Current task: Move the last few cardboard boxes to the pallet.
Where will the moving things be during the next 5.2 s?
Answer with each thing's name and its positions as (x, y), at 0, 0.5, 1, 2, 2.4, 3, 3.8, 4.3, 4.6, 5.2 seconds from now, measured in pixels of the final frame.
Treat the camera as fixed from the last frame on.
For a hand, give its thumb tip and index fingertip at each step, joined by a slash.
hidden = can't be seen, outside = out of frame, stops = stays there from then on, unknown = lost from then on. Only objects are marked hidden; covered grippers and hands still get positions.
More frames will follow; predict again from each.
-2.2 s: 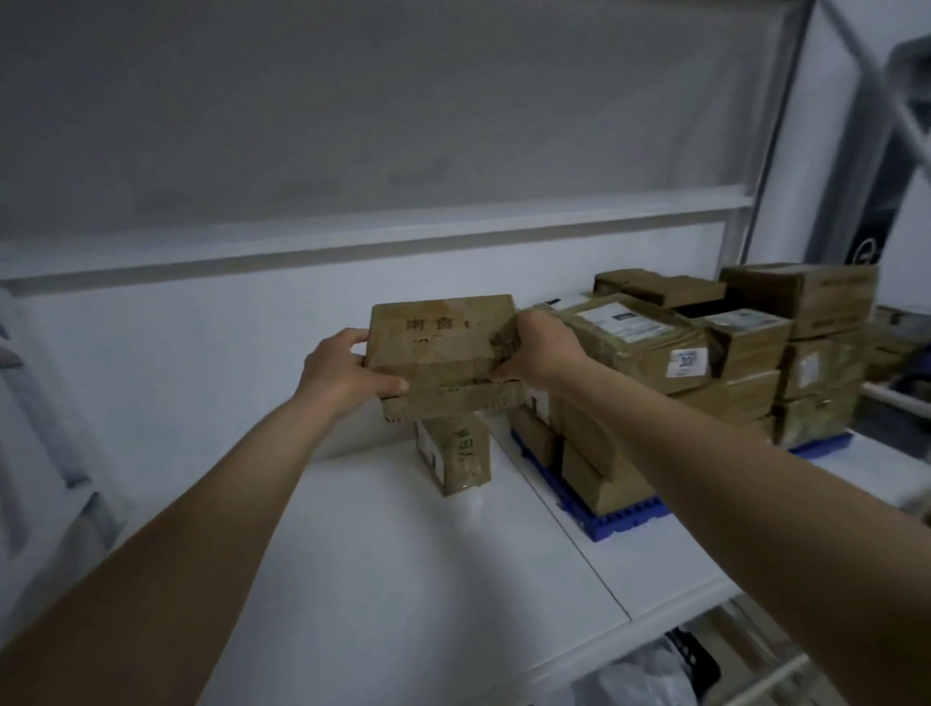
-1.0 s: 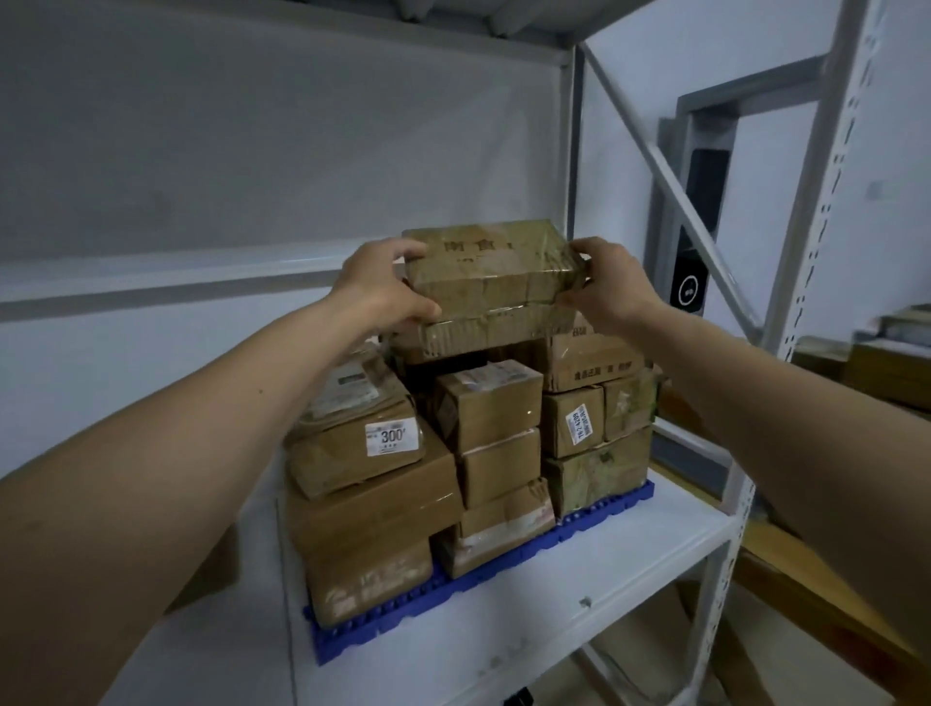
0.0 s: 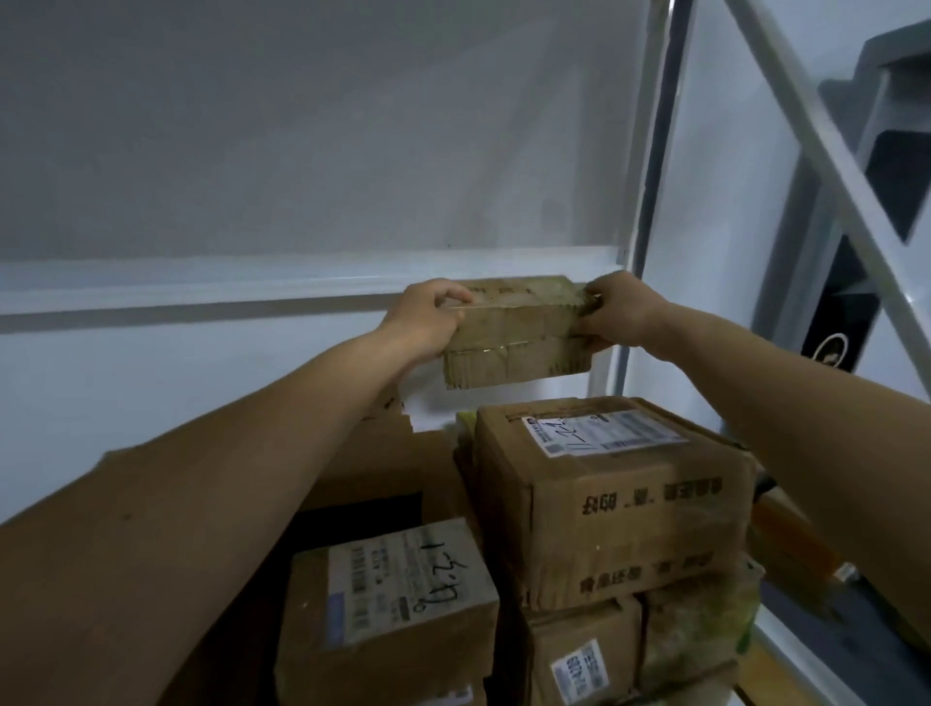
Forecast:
flat taped cardboard box with printed Chinese characters: (516, 330) (525, 370) (537, 374) (505, 379) (490, 381) stops
small cardboard box with green handwriting: outside outside outside outside outside outside outside (13, 642) outside outside
left hand: (459, 308)/(478, 296) (480, 367)/(492, 357) (490, 371)/(499, 360) (148, 482)/(127, 441) outside outside outside outside outside outside
right hand: (581, 329)/(576, 324) (574, 353)/(576, 372) (584, 352)/(588, 369) (258, 449)/(191, 405) outside outside outside outside outside outside

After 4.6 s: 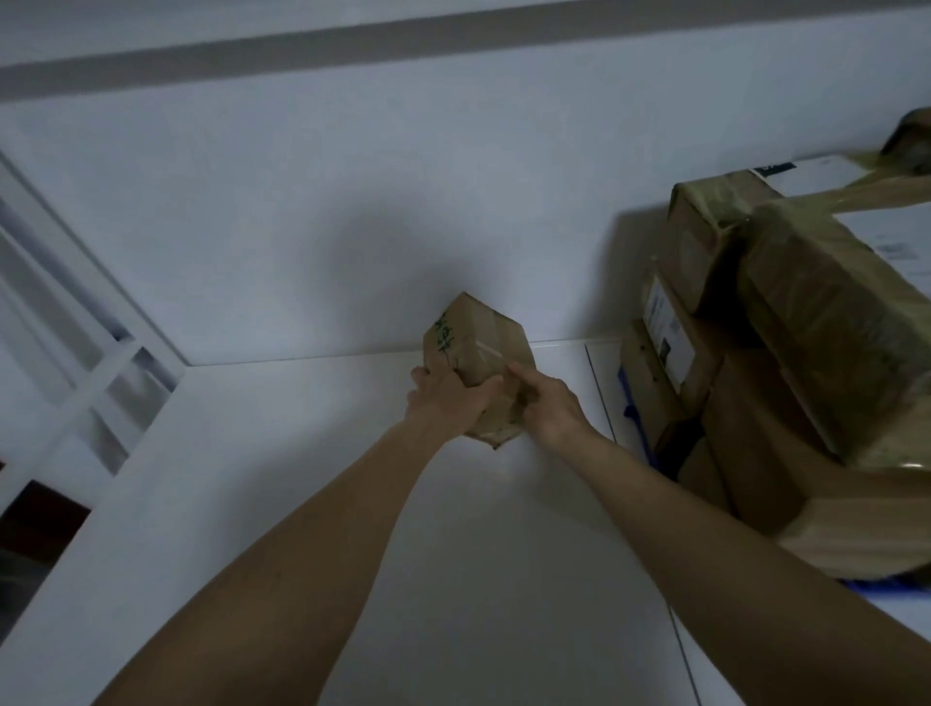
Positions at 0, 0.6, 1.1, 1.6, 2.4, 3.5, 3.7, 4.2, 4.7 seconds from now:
small cardboard box with green handwriting: (479, 364) (492, 280) (559, 188) outside outside (874, 35) (835, 76) (833, 118) (836, 108)
left hand: (504, 378)/(438, 352) (478, 291)/(458, 256) (509, 163)/(512, 150) outside unknown
right hand: (537, 406)/(513, 367) (498, 289)/(527, 272) (581, 236)/(632, 145) unknown

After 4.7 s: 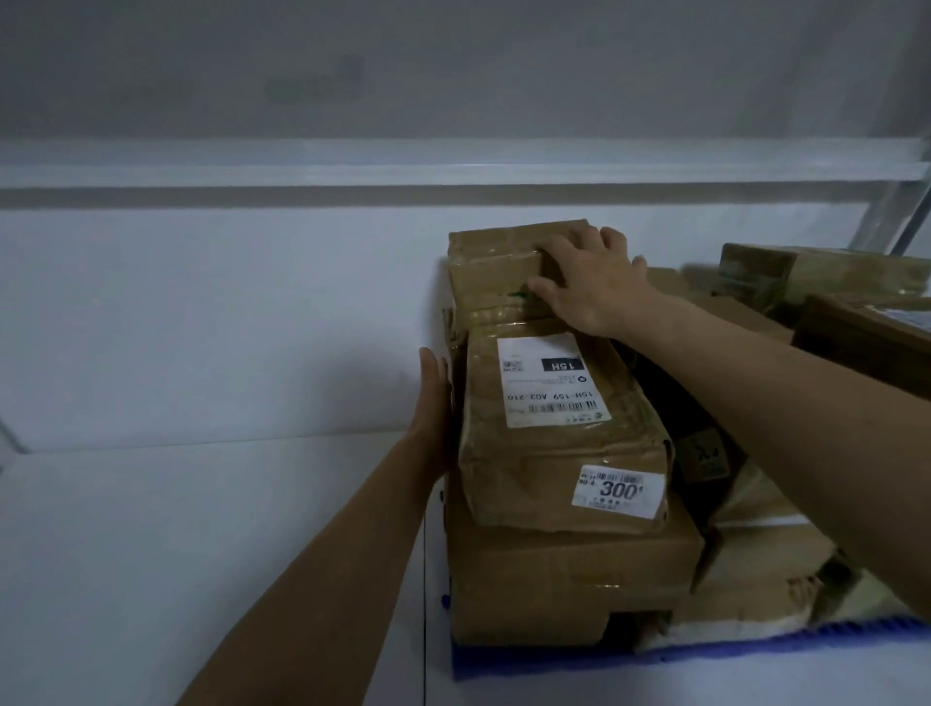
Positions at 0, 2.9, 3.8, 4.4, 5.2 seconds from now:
left hand: (423, 342)/(476, 360) (420, 446)/(430, 466) (550, 603)/(617, 587) (729, 578)/(770, 541) (903, 572)/(930, 525)
right hand: (529, 275)/(540, 240) (436, 695)/(427, 686) (707, 632)/(638, 584) (715, 643)/(755, 557) (904, 535)/outside

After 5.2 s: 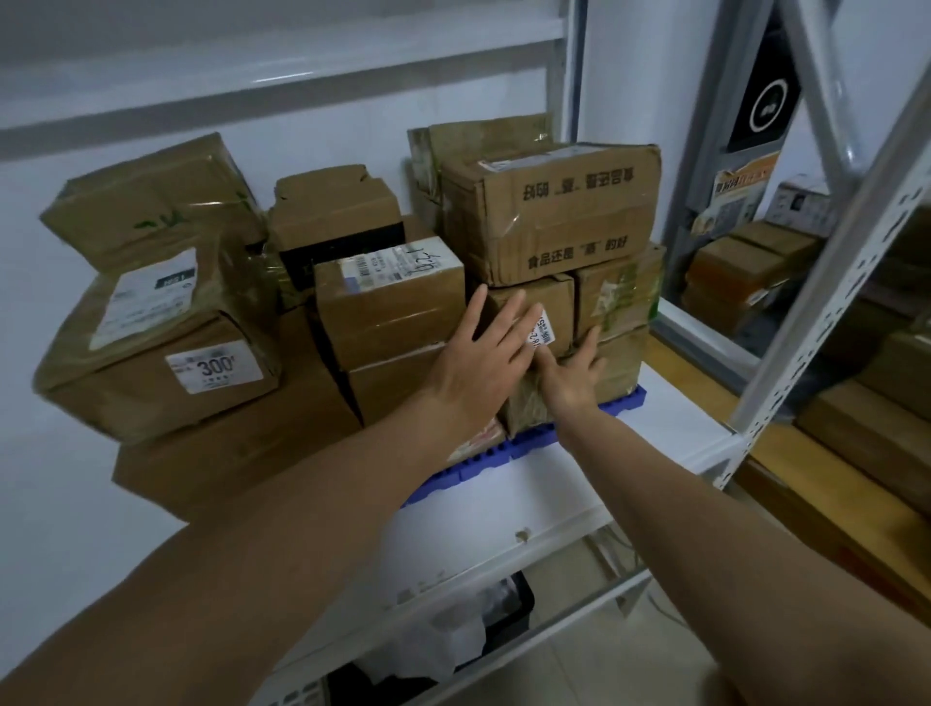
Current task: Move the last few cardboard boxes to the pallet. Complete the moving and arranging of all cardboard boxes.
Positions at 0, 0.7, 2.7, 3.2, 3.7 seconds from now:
left hand: (515, 369)/(534, 328) (636, 180)/(598, 117) (527, 128)/(471, 102) (524, 151)/(469, 137) (532, 132)/(481, 124)
right hand: (538, 343)/(597, 325) (680, 247)/(652, 271) unknown

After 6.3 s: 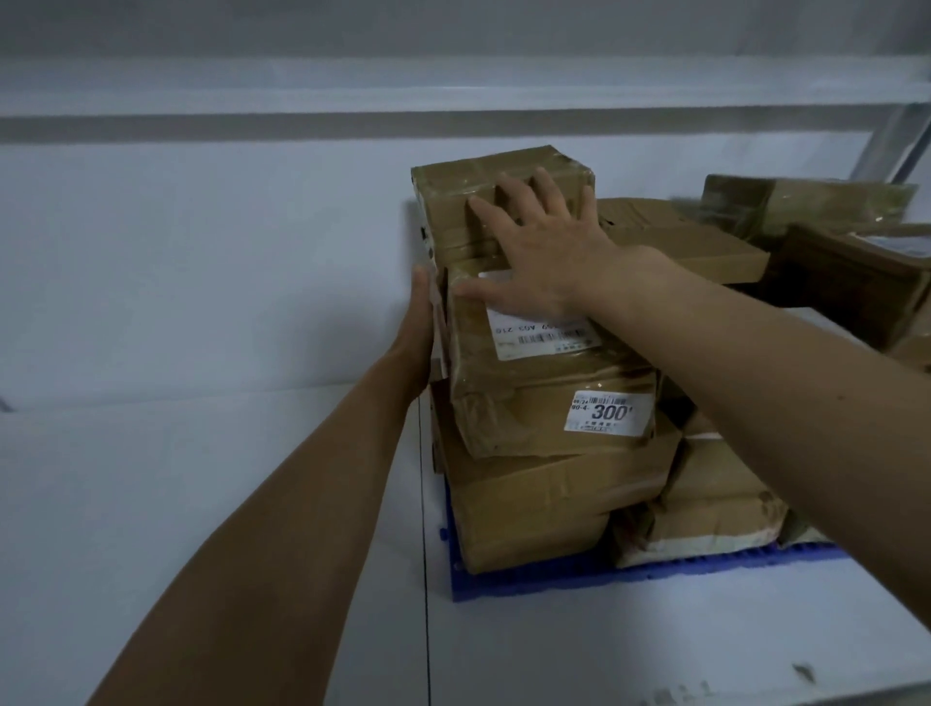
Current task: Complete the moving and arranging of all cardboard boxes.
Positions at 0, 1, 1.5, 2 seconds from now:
left hand: (419, 260)/(465, 276) (422, 368)/(478, 389) (434, 342)/(487, 363) (407, 314)/(458, 335)
right hand: (453, 283)/(471, 187) (383, 356)/(399, 311) (384, 340)/(407, 307) (448, 318)/(457, 268)

